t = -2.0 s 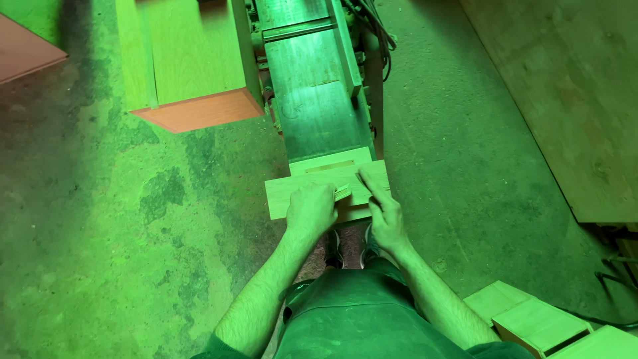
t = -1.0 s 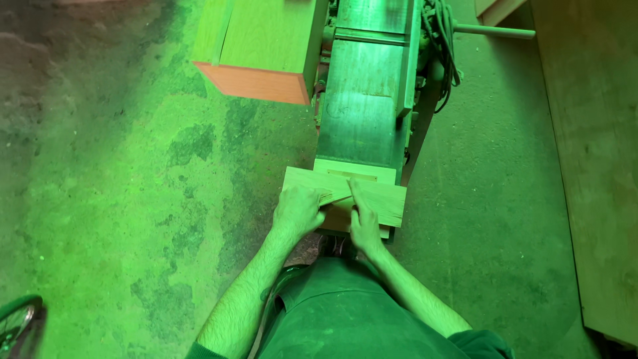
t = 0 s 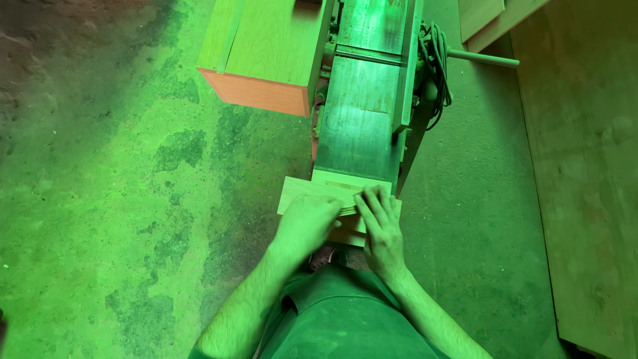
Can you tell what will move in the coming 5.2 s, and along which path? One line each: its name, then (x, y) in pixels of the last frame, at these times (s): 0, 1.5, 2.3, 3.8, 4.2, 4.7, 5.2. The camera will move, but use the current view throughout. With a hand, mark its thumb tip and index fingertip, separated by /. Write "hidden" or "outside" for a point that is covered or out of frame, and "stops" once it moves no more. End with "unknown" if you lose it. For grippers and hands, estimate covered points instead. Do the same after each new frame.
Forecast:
rectangular plywood panel: (344, 212) (334, 212) (336, 212) (329, 208) (337, 212) (348, 214) (352, 227)
left hand: (334, 224)/(337, 214) (334, 246)/(327, 170) (324, 209)/(336, 213) (334, 205)/(341, 207) (327, 214)/(336, 216) (334, 215)/(332, 211) (350, 211)/(353, 211)
right hand: (368, 220)/(356, 197) (372, 230)/(362, 194) (347, 224)/(350, 193) (342, 221)/(331, 195) (355, 226)/(346, 200) (404, 217)/(402, 192) (373, 229)/(358, 199)

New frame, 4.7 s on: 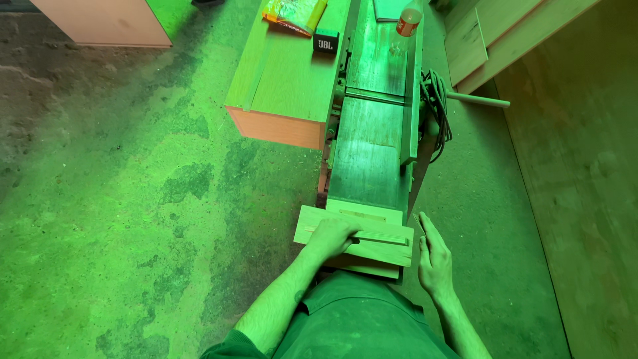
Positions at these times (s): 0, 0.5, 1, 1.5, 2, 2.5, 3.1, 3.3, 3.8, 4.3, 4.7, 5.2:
rectangular plywood panel: (367, 239) (370, 253) (355, 246) (359, 251) (363, 252) (362, 250) (366, 251) (366, 251) (366, 250) (365, 249) (371, 243) (386, 250)
piece of sandpaper: hidden hidden hidden hidden (407, 244) (411, 244) (416, 244) (418, 244) (419, 248) (413, 248) (412, 256) (414, 246)
left hand: (353, 240)/(352, 236) (367, 237)/(369, 237) (336, 239)/(341, 233) (338, 239)/(338, 233) (339, 239)/(337, 233) (338, 239)/(336, 233) (338, 240)/(337, 234) (339, 241)/(336, 235) (338, 239)/(337, 233) (332, 244)/(339, 213) (351, 241)/(357, 226) (380, 245)/(381, 247)
right hand: (424, 240)/(421, 216) (392, 254)/(377, 224) (374, 257)/(360, 228) (386, 250)/(392, 225) (403, 256)/(408, 232) (404, 257)/(391, 228) (424, 250)/(418, 238) (429, 248)/(419, 237) (426, 248)/(414, 242) (416, 248)/(412, 241) (419, 253)/(411, 244) (422, 247)/(416, 234)

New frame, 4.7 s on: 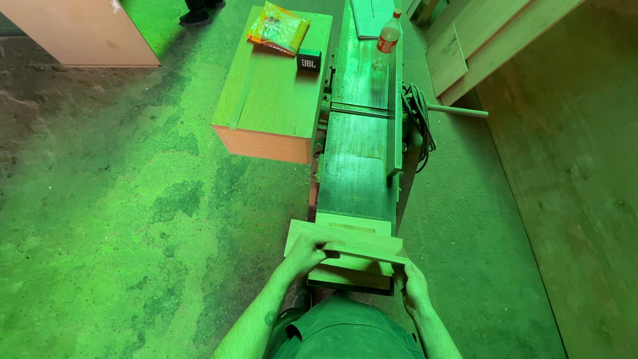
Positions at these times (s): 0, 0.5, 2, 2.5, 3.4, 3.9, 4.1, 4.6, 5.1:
rectangular plywood panel: (359, 256) (373, 263) (364, 259) stops
piece of sandpaper: (401, 267) (401, 257) (364, 255) (395, 246) hidden hidden hidden (400, 247) (387, 251)
left hand: (338, 255)/(344, 240) (366, 259)/(368, 260) (370, 252)/(372, 262) (358, 261)/(382, 245) (370, 258)/(381, 243) (347, 258)/(357, 255) (354, 256)/(375, 244) (349, 258)/(376, 246) (350, 259)/(377, 246)
right hand: (407, 264)/(400, 256) (408, 258)/(403, 245) (366, 280)/(367, 248) (397, 259)/(396, 235) (391, 258)/(389, 232) (374, 267)/(372, 240) (384, 264)/(383, 236) (399, 261)/(406, 234) (393, 261)/(396, 235)

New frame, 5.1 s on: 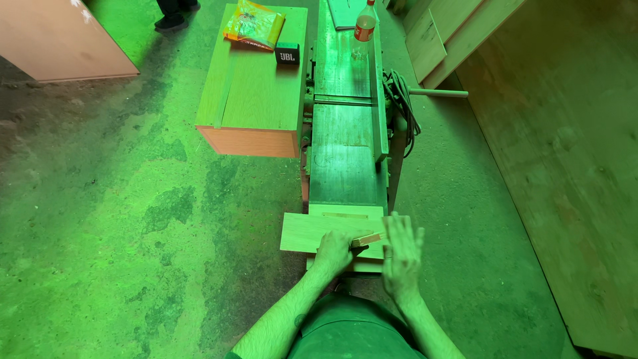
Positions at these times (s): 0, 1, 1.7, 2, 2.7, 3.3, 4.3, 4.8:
piece of sandpaper: (381, 233) (356, 242) hidden hidden (354, 240) (384, 231) (364, 236) (400, 242)
left hand: (346, 247)/(371, 231) (349, 246)/(351, 249) (342, 249)/(366, 231) (348, 245)/(368, 230) (347, 247)/(348, 249) (339, 248)/(366, 230) (341, 251)/(359, 240) (332, 241)/(338, 235)
right hand: (387, 242)/(388, 217) (358, 264)/(358, 234) (380, 250)/(377, 222) (380, 247)/(377, 223) (356, 263)/(355, 235) (383, 247)/(389, 221) (376, 262)/(366, 229) (403, 247)/(400, 225)

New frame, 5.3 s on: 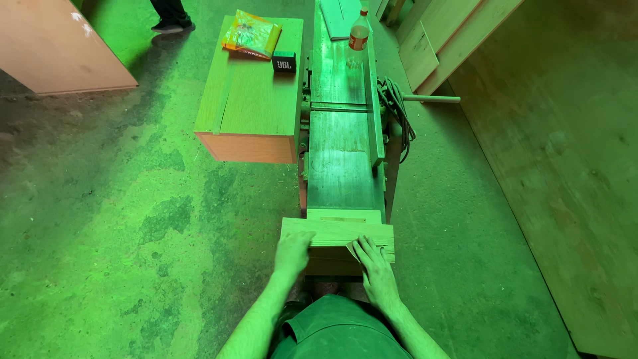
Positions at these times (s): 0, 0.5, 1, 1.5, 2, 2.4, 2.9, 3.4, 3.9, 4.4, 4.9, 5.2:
rectangular plywood panel: (333, 256) (343, 237) (347, 234) (349, 234) (349, 235) (349, 236) (347, 238) (341, 238) (340, 237) (335, 238) (333, 239) (339, 237)
piece of sandpaper: (355, 249) (362, 239) (361, 229) (362, 230) (361, 231) (360, 232) (361, 234) (362, 236) (359, 234) (355, 234) (354, 238) (351, 230)
left hand: (300, 249)/(315, 232) (336, 235)/(335, 231) (338, 235)/(337, 231) (339, 237)/(336, 232) (342, 238)/(334, 233) (339, 237)/(336, 235) (334, 243)/(334, 239) (324, 237)/(324, 240) (326, 240)/(320, 243) (325, 241)/(318, 242) (326, 243)/(319, 241) (331, 243)/(328, 240)
right hand: (365, 267)/(355, 239) (363, 250)/(358, 229) (362, 241)/(357, 217) (362, 237)/(361, 219) (361, 241)/(361, 219) (363, 255)/(360, 219) (362, 251)/(360, 222) (363, 253)/(361, 224) (359, 246)/(356, 224) (355, 245)/(352, 226) (355, 249)/(353, 230) (353, 241)/(349, 221)

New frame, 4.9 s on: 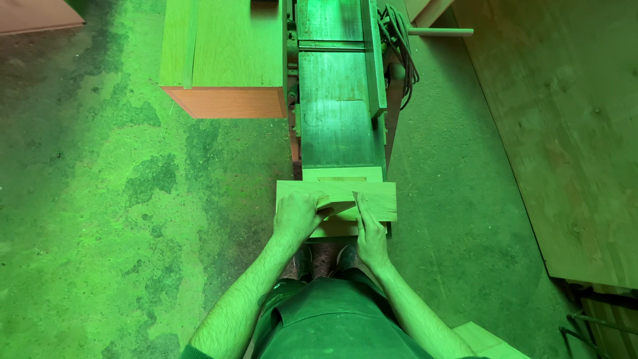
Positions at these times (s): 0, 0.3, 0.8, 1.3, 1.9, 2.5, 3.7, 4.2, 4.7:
rectangular plywood panel: (335, 206) (341, 204) (355, 198) (362, 191) (365, 188) (364, 193) (356, 202) (354, 190) (303, 189)
piece of sandpaper: (357, 203) (355, 197) (387, 188) (337, 202) (338, 190) (331, 196) (375, 205) (398, 238) (401, 231)
left hand: (328, 211)/(319, 209) (334, 211)/(330, 208) (348, 210)/(344, 183) (351, 206)/(360, 194) (356, 204)/(355, 198) (356, 194)/(358, 189) (338, 213)/(337, 184) (284, 183)/(305, 170) (306, 196)/(291, 180)
right hand: (358, 215)/(355, 194) (357, 210)/(352, 187) (387, 209)/(386, 180) (343, 229)/(336, 202) (347, 214)/(339, 186) (334, 219)/(333, 192) (372, 209)/(371, 197) (406, 213)/(410, 206) (418, 230)/(408, 207)

